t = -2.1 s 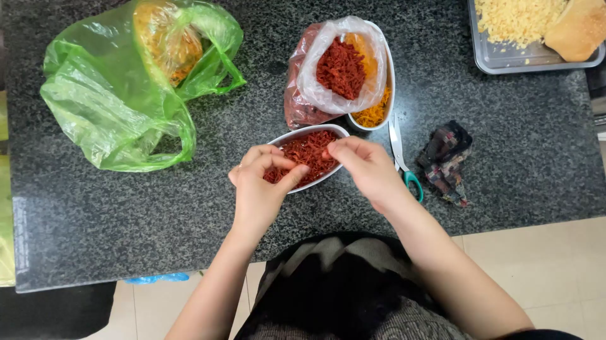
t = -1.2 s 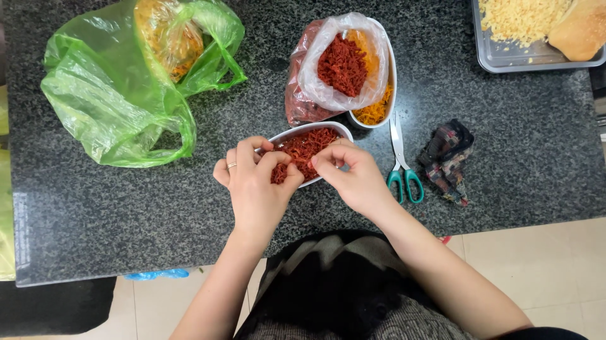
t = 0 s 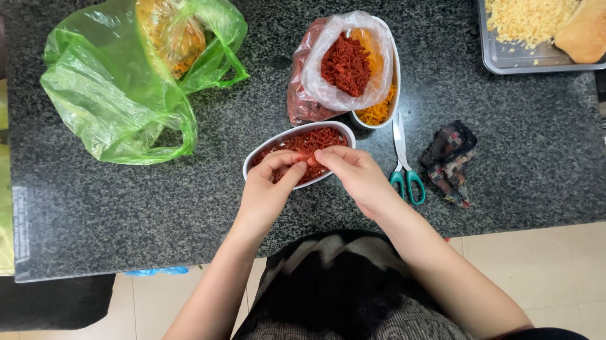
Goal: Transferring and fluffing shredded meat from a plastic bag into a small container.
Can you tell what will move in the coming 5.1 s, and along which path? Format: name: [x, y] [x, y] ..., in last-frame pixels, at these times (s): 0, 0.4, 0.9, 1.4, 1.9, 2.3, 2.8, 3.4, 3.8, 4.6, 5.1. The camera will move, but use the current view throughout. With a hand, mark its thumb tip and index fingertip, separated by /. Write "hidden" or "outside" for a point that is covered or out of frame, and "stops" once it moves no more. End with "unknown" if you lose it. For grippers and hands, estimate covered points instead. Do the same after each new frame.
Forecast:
piece of red dried meat: [311, 159] [306, 156] [317, 156] [305, 165] [320, 157] [309, 154] [301, 158] [296, 158] [300, 162] [289, 158] [298, 163]
left hand: [304, 169]/[304, 160] [288, 158]/[289, 155] [289, 168]/[284, 160] [298, 168]/[298, 164] [275, 158]/[273, 156] [277, 157]/[277, 161] [297, 163]/[297, 159] [293, 168]/[293, 164] [297, 169]/[298, 165] [286, 167]/[287, 167] [298, 169]/[296, 169]
right hand: [319, 155]/[311, 159] [323, 154]/[315, 155] [325, 149]/[317, 155] [313, 171]/[311, 171] [317, 161]/[319, 159] [313, 157]/[315, 153] [306, 167]/[307, 159] [304, 171]/[300, 156] [304, 167]/[303, 164] [315, 158]/[309, 155] [302, 166]/[301, 163]

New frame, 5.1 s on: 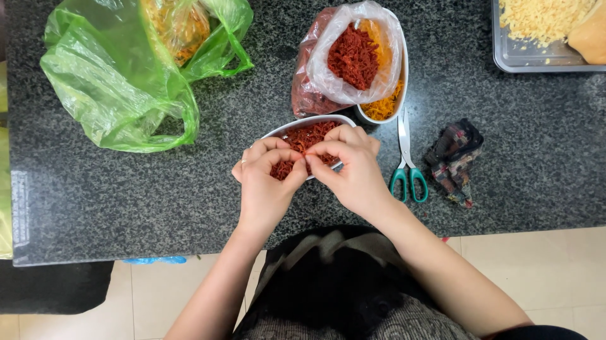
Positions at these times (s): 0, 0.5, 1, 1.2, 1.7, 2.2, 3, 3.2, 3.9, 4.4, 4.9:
piece of red dried meat: [304, 155] [301, 155] [288, 153] [281, 151] hidden hidden hidden hidden hidden hidden hidden
left hand: [304, 161]/[302, 161] [302, 163]/[299, 161] [284, 159]/[285, 158] [277, 156]/[280, 156] [291, 158]/[283, 157] [262, 160]/[249, 143] [152, 214]/[123, 201] outside [206, 198]/[161, 177] [202, 185]/[164, 165] [219, 210]/[187, 192]
right hand: [308, 159]/[307, 156] [305, 161]/[306, 160] [323, 147]/[323, 146] [322, 146]/[321, 140] [317, 150]/[320, 144] [312, 160]/[315, 141] [272, 160]/[270, 144] [263, 155]/[258, 146] [325, 160]/[320, 154] [385, 92]/[395, 87] [398, 56]/[405, 56]

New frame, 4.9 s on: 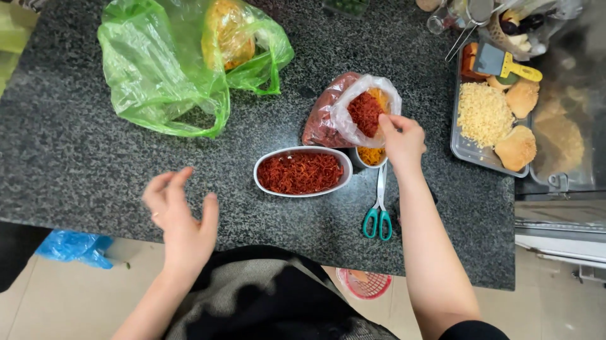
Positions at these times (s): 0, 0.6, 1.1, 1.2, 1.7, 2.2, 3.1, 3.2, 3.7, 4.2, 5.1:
piece of red dried meat: hidden hidden hidden hidden hidden hidden hidden [386, 136] [383, 132] [391, 146] [326, 178]
left hand: [214, 197]/[192, 170] [350, 139]/[345, 145] [366, 133]/[358, 134] [366, 134]/[357, 134] [366, 129]/[360, 129] [374, 122]/[373, 114] [376, 126]/[362, 123] [375, 123]/[362, 121] [374, 126]/[366, 121] [365, 137]/[362, 125] [319, 184]/[316, 179]
right hand: [382, 116]/[385, 118] [374, 130]/[378, 124] [385, 137]/[394, 126] [378, 135]/[390, 123] [379, 132]/[383, 126] [380, 130]/[390, 124] [391, 128]/[393, 127] [396, 130]/[398, 129] [390, 131]/[394, 130] [400, 141]/[398, 153] [330, 179]/[330, 174]

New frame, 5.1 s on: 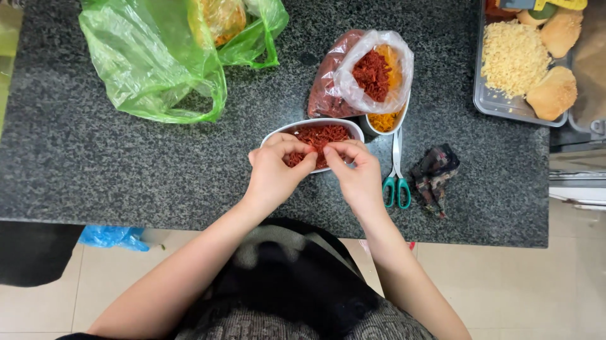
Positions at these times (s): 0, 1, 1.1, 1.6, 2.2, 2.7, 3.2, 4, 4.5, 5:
piece of red dried meat: [320, 151] [317, 156] [317, 157] [322, 162] [333, 151] [329, 153] [329, 159] [322, 160] [318, 158] [319, 150]
left hand: [313, 158]/[310, 153] [313, 161]/[316, 159] [312, 159]/[316, 158] [316, 159]/[322, 155] [321, 161]/[318, 154] [321, 160]/[317, 152] [322, 166]/[320, 159] [318, 166]/[320, 159] [314, 161]/[314, 159] [305, 152]/[305, 147]
right hand: [324, 152]/[324, 146] [321, 157]/[316, 155] [322, 156]/[316, 154] [323, 156]/[319, 154] [342, 146]/[339, 147] [334, 147]/[331, 142] [333, 151]/[331, 149] [325, 161]/[324, 156] [323, 156]/[321, 156] [326, 149]/[326, 149]

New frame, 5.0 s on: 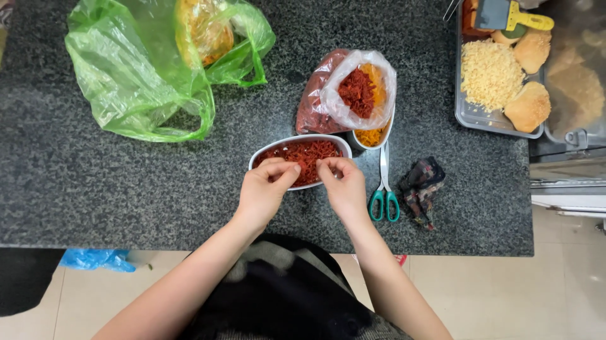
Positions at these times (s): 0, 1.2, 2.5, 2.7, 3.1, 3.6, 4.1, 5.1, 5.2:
left hand: [298, 170]/[298, 165] [303, 179]/[299, 176] [305, 175]/[304, 173] [307, 175]/[306, 173] [310, 171]/[308, 169] [306, 171]/[301, 168] [304, 169]/[305, 169] [309, 178]/[310, 177] [308, 173]/[309, 173]
right hand: [318, 166]/[318, 166] [308, 179]/[304, 175] [317, 172]/[311, 170] [316, 174]/[313, 173] [316, 168]/[319, 170] [312, 172]/[308, 169] [315, 171]/[312, 171] stops

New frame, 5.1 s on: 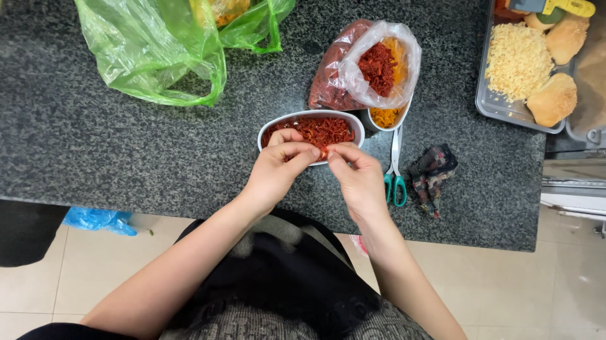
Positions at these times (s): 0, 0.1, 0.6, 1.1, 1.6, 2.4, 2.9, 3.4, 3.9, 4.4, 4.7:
piece of red dried meat: hidden hidden hidden hidden hidden hidden hidden hidden [385, 78] [392, 86] [349, 137]
left hand: [318, 155]/[319, 154] [318, 150]/[318, 150] [312, 145]/[310, 145] [313, 148]/[315, 149] [309, 143]/[305, 145] [273, 150]/[271, 138] [269, 180]/[272, 154] [300, 163]/[295, 135] [291, 188]/[278, 162] [325, 166]/[327, 152] [330, 145]/[335, 149]
right hand: [324, 154]/[322, 146] [324, 153]/[322, 145] [320, 151]/[325, 144] [324, 154]/[322, 146] [324, 146]/[325, 143] [331, 145]/[332, 151] [331, 182]/[339, 178] [398, 131]/[403, 128] [387, 85]/[392, 83] [401, 92]/[402, 90] [360, 148]/[360, 143]

